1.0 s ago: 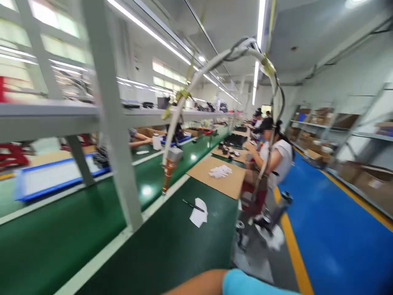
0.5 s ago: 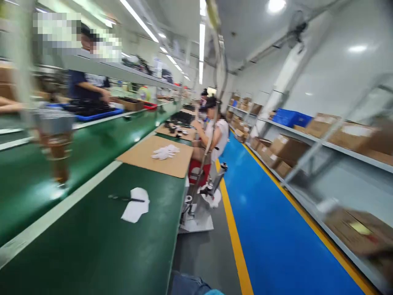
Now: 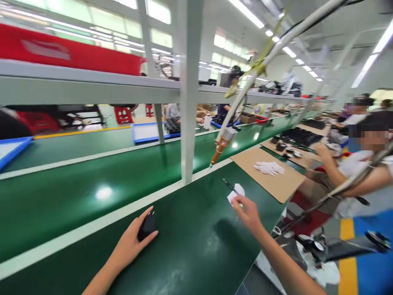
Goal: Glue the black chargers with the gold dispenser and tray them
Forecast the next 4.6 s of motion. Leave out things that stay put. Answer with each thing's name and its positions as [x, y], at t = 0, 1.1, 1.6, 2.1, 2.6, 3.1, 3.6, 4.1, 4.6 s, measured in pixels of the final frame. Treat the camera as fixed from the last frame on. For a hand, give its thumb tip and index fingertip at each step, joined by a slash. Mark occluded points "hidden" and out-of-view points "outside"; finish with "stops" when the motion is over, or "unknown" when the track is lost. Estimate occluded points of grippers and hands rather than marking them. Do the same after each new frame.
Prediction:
black charger: [148, 224] [157, 214] [155, 223] [152, 236] [152, 226] [152, 223] [151, 222] [151, 220] [151, 219]
left hand: [153, 227]/[152, 207] [165, 224]/[152, 208] [167, 236]/[148, 217] [166, 245]/[146, 230] [158, 238]/[144, 229] [148, 233]/[147, 225] stops

